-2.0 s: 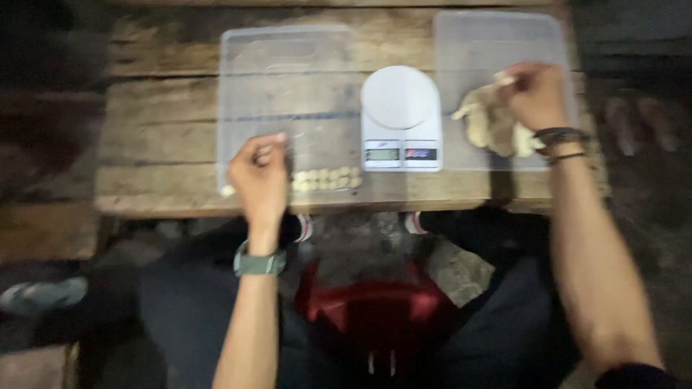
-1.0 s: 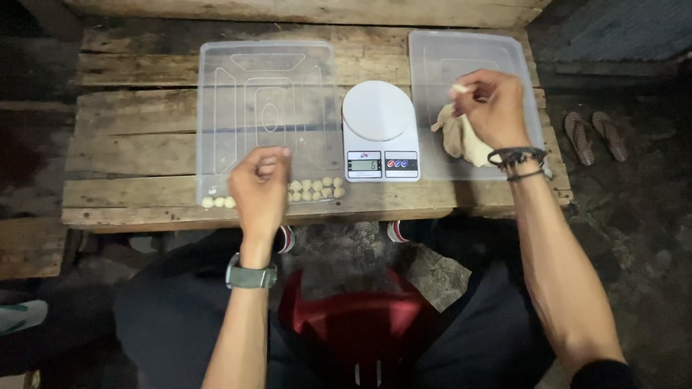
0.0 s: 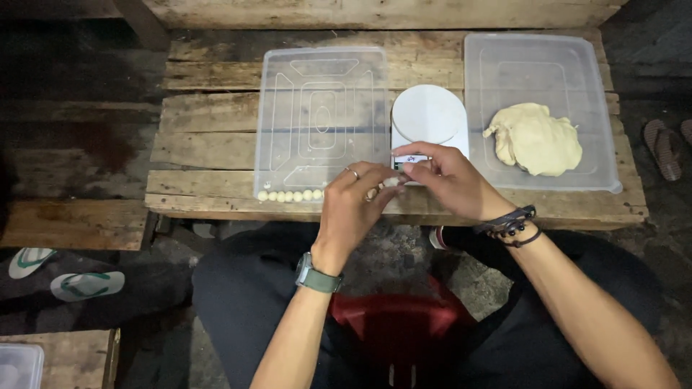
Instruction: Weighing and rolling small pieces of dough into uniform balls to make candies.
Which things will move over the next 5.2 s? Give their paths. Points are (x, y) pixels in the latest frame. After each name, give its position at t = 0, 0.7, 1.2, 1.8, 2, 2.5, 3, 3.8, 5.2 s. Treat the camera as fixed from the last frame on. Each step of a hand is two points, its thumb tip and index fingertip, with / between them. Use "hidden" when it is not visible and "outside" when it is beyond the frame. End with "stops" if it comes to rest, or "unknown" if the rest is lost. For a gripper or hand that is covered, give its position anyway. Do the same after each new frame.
small piece of pale dough: (390, 182) (367, 164) (359, 166) (383, 166) (399, 169) (396, 172) (390, 164) (390, 160) (382, 161)
left hand: (399, 188)/(397, 174) (362, 164)/(377, 148) (370, 161)/(373, 144) (389, 173)/(383, 156) (393, 171)/(401, 155) (395, 175)/(377, 169) (381, 166)/(374, 141) (381, 161)/(368, 152) (387, 166)/(374, 155)
right hand: (408, 168)/(391, 153) (508, 125)/(515, 112) (491, 141)/(493, 125) (451, 131)/(441, 123) (407, 164)/(402, 163) (398, 183)/(401, 164) (400, 162)/(403, 168) (402, 156)/(392, 149) (381, 169)/(375, 155)

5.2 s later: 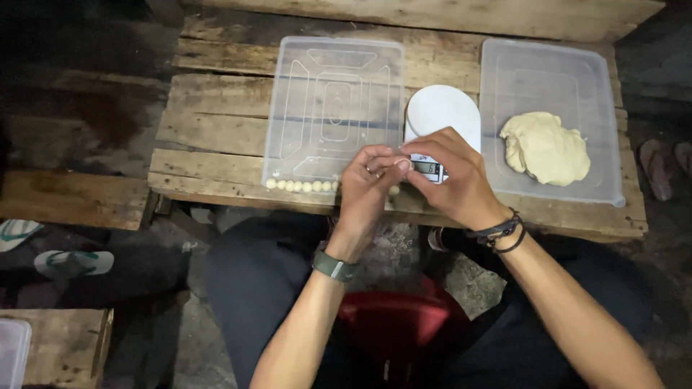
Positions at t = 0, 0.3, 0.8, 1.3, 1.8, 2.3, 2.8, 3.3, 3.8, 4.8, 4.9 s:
small piece of pale dough: (402, 158) (412, 165) (417, 164) (409, 165) (407, 164) (410, 162) (417, 160) (408, 167) (408, 151) (422, 181) (420, 180)
left hand: (406, 162)/(393, 152) (410, 167)/(393, 166) (404, 165)/(394, 144) (404, 168)/(374, 139) (404, 157)/(409, 153) (407, 161)/(410, 155) (403, 162)/(397, 153) (404, 163)/(404, 158) (394, 149)/(408, 141) (410, 172)/(415, 164) (407, 169)/(413, 160)
right hand: (402, 165)/(399, 150) (412, 173)/(413, 153) (430, 157)/(422, 163) (409, 168)/(410, 161) (406, 162)/(407, 164) (415, 166)/(414, 157) (428, 157)/(430, 162) (409, 173)/(424, 162) (413, 156)/(411, 144) (425, 186)/(427, 167) (423, 194)/(422, 167)

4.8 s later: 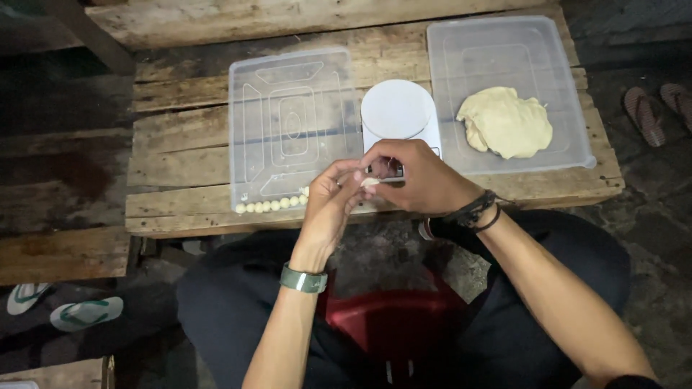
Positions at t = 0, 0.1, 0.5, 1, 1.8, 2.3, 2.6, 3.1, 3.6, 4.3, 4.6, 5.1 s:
small piece of pale dough: (370, 183) (368, 182) (354, 167) (347, 170) (365, 170) (360, 164) (356, 166) (357, 165) (336, 175) (308, 189) (326, 186) (360, 181)
left hand: (359, 174)/(365, 165) (357, 172)/(363, 161) (347, 168)/(357, 162) (355, 170)/(355, 168) (355, 171)/(358, 164) (354, 168)/(346, 145) (351, 169)/(338, 156) (361, 182)/(344, 144) (356, 189)/(352, 184) (273, 162)/(316, 133) (265, 190)/(320, 131) (277, 178)/(300, 128)
right hand: (368, 188)/(367, 169) (366, 196)/(362, 170) (358, 170)/(355, 166) (355, 163)/(349, 160) (363, 180)/(361, 158) (361, 166)/(354, 160) (359, 169)/(350, 150) (360, 168)/(360, 158) (357, 171)/(357, 152) (315, 219)/(307, 205) (318, 194)/(318, 147) (367, 139)/(360, 107)

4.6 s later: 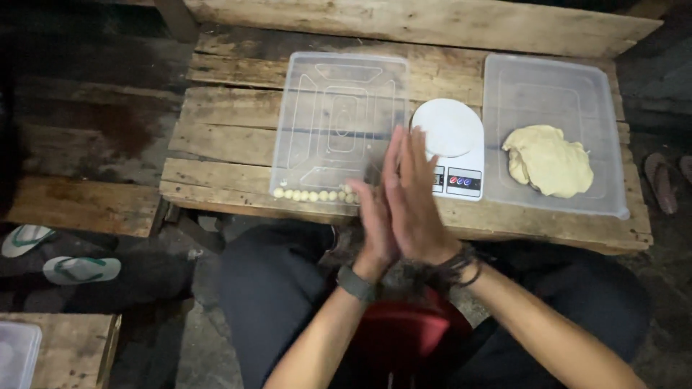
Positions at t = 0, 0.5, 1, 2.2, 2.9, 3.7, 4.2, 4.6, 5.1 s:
small piece of pale dough: (389, 186) (425, 187) hidden (413, 184) (393, 163) (408, 167) (405, 171) (422, 160) (411, 169)
left hand: (341, 177)/(397, 132) (346, 168)/(372, 126) (357, 179)/(391, 135) (440, 192)/(411, 165) (404, 168)/(399, 157) (411, 168)/(406, 152) (404, 172)/(401, 174) (390, 163)/(392, 139) (414, 172)/(405, 153)
right hand: (393, 190)/(397, 146) (451, 148)/(438, 117) (400, 184)/(438, 130) (446, 141)/(447, 149) (402, 183)/(413, 164) (421, 173)/(418, 151) (409, 180)/(414, 168) (434, 160)/(430, 151) (426, 168)/(412, 164)

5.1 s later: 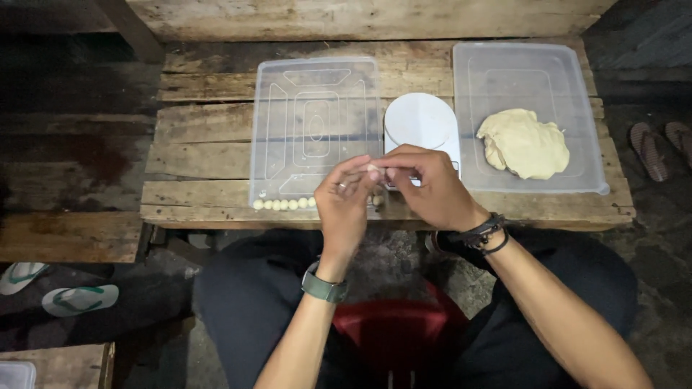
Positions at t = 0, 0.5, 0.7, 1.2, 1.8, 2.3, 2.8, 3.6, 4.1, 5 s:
left hand: (380, 172)/(369, 154) (364, 166)/(368, 156) (371, 165)/(378, 156) (375, 173)/(363, 166) (370, 168)/(376, 157) (366, 169)/(345, 168) (374, 174)/(355, 145) (372, 170)/(373, 161) (368, 171)/(368, 156) (384, 180)/(387, 171)
right hand: (388, 168)/(374, 165) (382, 167)/(377, 160) (387, 175)/(394, 136) (384, 180)/(378, 144) (389, 166)/(386, 143) (381, 172)/(380, 148) (388, 159)/(381, 159) (381, 171)/(383, 172) (377, 177)/(377, 163) (377, 171)/(374, 157)

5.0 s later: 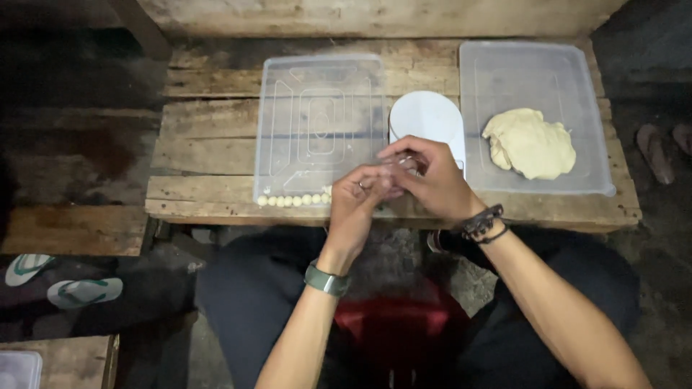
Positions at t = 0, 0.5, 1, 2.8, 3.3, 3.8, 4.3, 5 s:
left hand: (390, 178)/(393, 169) (393, 179)/(411, 175) (371, 169)/(417, 152) (307, 175)/(377, 141) (314, 179)/(376, 138) (343, 160)/(374, 173) (307, 186)/(319, 171) (310, 182)/(322, 182)
right hand: (382, 168)/(380, 154) (409, 142)/(406, 127) (370, 183)/(371, 134) (341, 276)/(319, 212) (353, 221)/(343, 165) (406, 205)/(410, 105) (585, 73)/(568, 51) (582, 57)/(626, 30)

